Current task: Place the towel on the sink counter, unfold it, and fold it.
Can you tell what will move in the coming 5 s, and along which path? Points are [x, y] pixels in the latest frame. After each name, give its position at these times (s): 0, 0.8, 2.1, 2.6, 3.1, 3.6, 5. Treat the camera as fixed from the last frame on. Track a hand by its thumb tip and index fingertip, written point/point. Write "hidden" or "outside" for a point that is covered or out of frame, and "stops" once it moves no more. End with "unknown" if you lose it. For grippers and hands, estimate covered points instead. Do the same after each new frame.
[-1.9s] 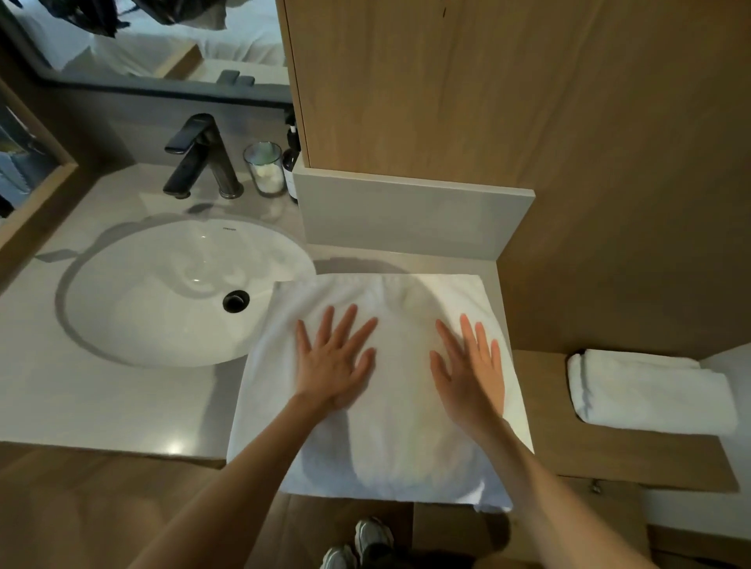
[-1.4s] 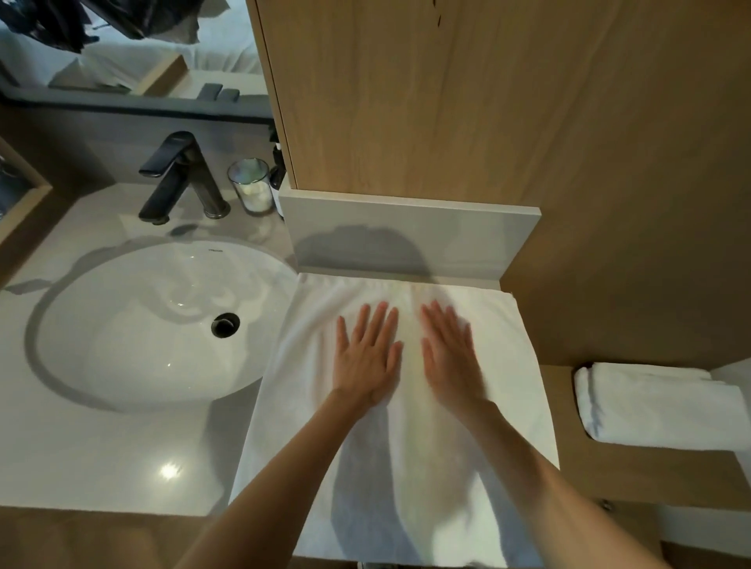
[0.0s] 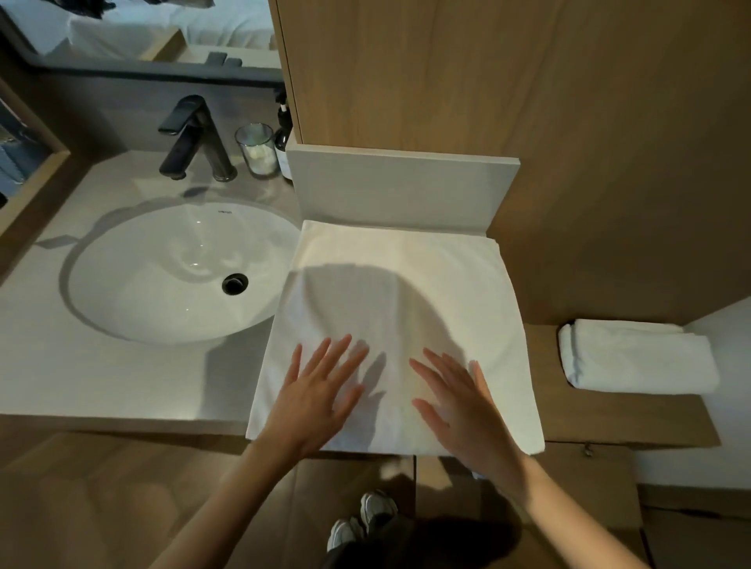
white hand towel: [397, 334] [397, 334] [397, 298] [395, 312] [389, 338] [384, 335] [394, 310]
left hand: [362, 386]/[366, 345] [260, 441]/[298, 404] [275, 286]/[275, 290] [264, 309]/[274, 335] [253, 409]/[263, 388] [247, 405]/[261, 388] [255, 322]/[247, 345]
right hand: [415, 398]/[408, 362] [492, 446]/[457, 413] [521, 309]/[523, 308] [509, 344]/[513, 346] [539, 435]/[523, 426] [502, 400]/[516, 389] [520, 356]/[515, 383]

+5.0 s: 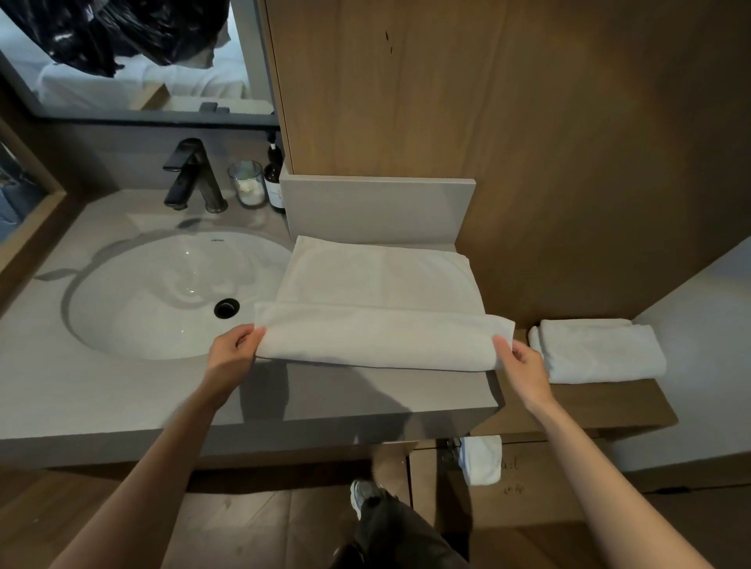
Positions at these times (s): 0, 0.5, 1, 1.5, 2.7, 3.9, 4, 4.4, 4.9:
white hand towel: [384, 311] [383, 299] [384, 303] [381, 303] [381, 317] [377, 334] [378, 328] [381, 320] [377, 320]
left hand: [260, 331]/[254, 350] [271, 300]/[269, 306] [272, 305]/[269, 307] [275, 307]/[264, 295] [322, 380]/[311, 333] [261, 317]/[261, 324] [265, 298]/[262, 303] [286, 290]/[271, 296] [278, 306]/[265, 302]
right hand: [494, 338]/[492, 362] [490, 307]/[487, 326] [484, 320]/[485, 331] [482, 314]/[493, 311] [428, 382]/[430, 331] [481, 331]/[491, 325] [482, 320]/[489, 316] [479, 303]/[481, 307] [477, 299]/[485, 301]

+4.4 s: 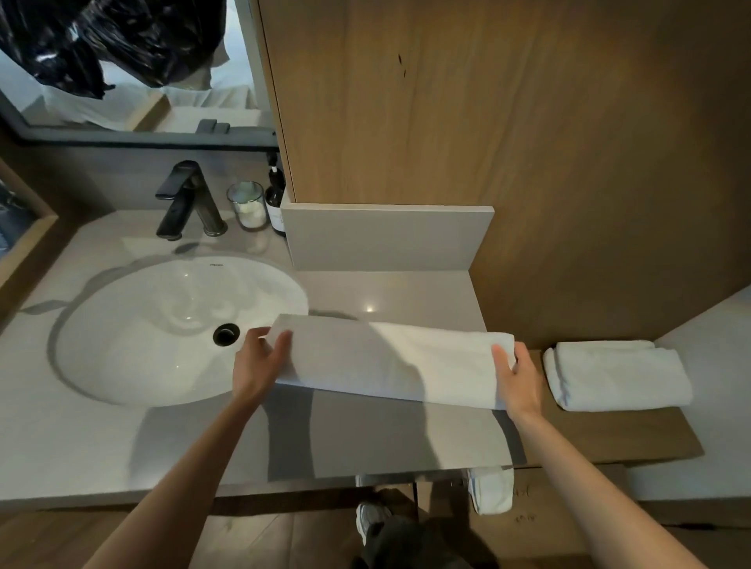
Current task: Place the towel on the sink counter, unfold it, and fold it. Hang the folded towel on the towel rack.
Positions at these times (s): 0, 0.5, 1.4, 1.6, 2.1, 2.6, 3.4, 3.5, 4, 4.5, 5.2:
white hand towel: [390, 361] [385, 360] [382, 361] [380, 362] [373, 362] [376, 366] [428, 356] [467, 362] hidden hidden hidden
left hand: [287, 329]/[271, 332] [278, 346]/[264, 340] [364, 352]/[363, 323] [336, 352]/[329, 323] [299, 360]/[281, 336] [299, 356]/[280, 337] [390, 347]/[342, 298] [422, 345]/[377, 283] unknown
right hand: [497, 345]/[499, 347] [495, 338]/[502, 339] [398, 356]/[396, 325] [437, 355]/[438, 324] [400, 339]/[400, 319] [368, 346]/[387, 336] [453, 331]/[443, 320] [506, 344]/[494, 329] unknown

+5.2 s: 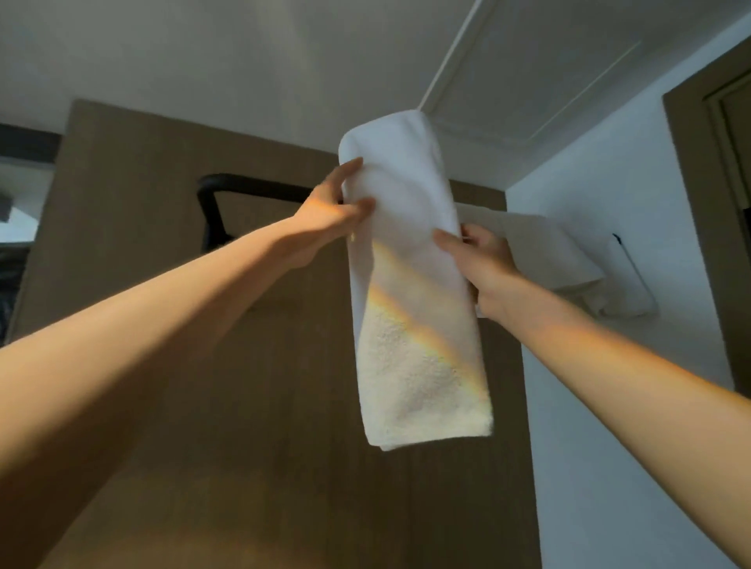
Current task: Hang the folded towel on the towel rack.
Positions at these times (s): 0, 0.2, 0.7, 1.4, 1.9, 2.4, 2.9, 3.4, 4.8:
white hand towel: [413, 279] [403, 249] [388, 242] [386, 252] [378, 245] [369, 247] [375, 248] [394, 247] [395, 247]
left hand: [373, 203]/[358, 162] [372, 194]/[350, 151] [373, 229]/[365, 180] [360, 221]/[344, 196] [353, 270]/[340, 244] [361, 294]/[353, 260] [362, 308]/[365, 262] [382, 308]/[394, 253] [387, 274]/[355, 249]
right hand: [434, 231]/[436, 228] [413, 209]/[417, 206] [403, 187]/[409, 191] [365, 189]/[364, 184] [358, 189]/[370, 196] [362, 247]/[356, 209] [400, 264]/[351, 225] [418, 288]/[375, 236] [405, 217]/[399, 187]

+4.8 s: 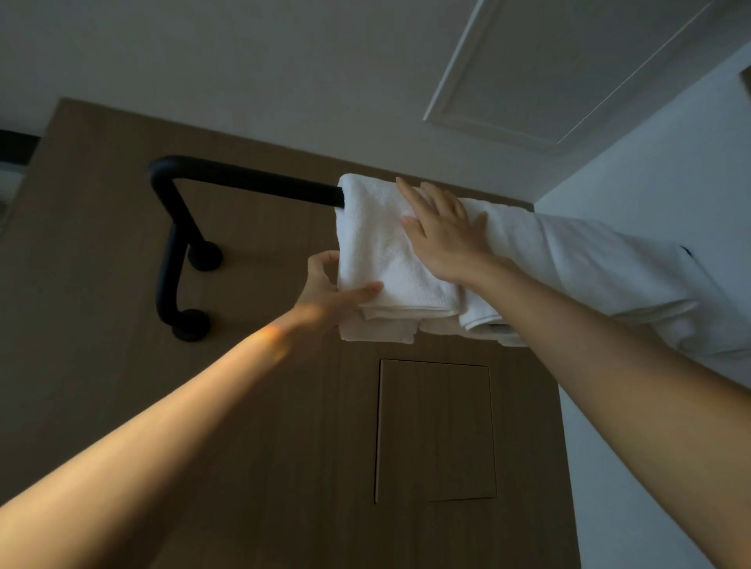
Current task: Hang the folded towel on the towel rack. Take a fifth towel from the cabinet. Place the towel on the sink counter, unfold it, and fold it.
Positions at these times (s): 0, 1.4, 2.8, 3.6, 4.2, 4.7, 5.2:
left hand: [383, 285]/[345, 254] outside unknown
right hand: [409, 214]/[402, 177] outside unknown

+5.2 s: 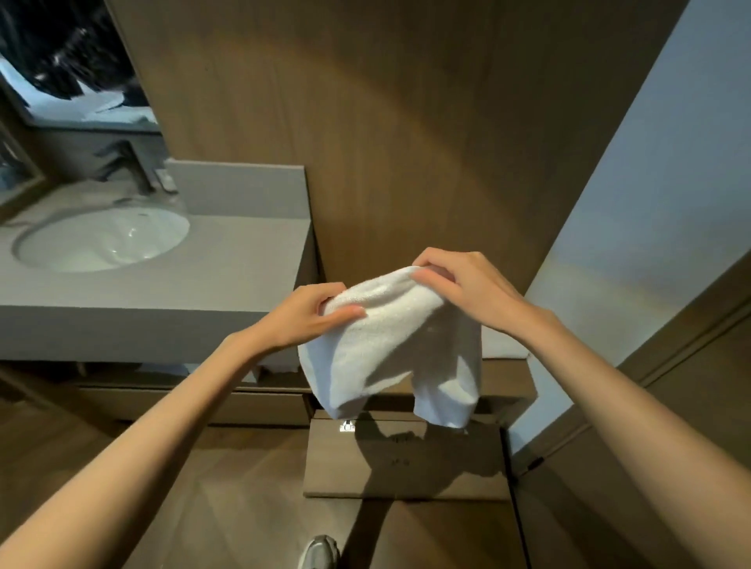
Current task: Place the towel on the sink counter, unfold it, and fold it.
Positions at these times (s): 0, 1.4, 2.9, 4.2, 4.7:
white hand towel: [393, 340] [120, 332] [217, 286] [223, 279] [216, 282]
left hand: [365, 309]/[350, 316] [41, 255]/[39, 265] [184, 243]/[188, 228] [204, 260]/[209, 257] [188, 253]/[188, 252]
right hand: [414, 269]/[411, 280] [219, 272]/[252, 285] [263, 247]/[257, 231] [241, 259]/[246, 247] [231, 284]/[244, 258]

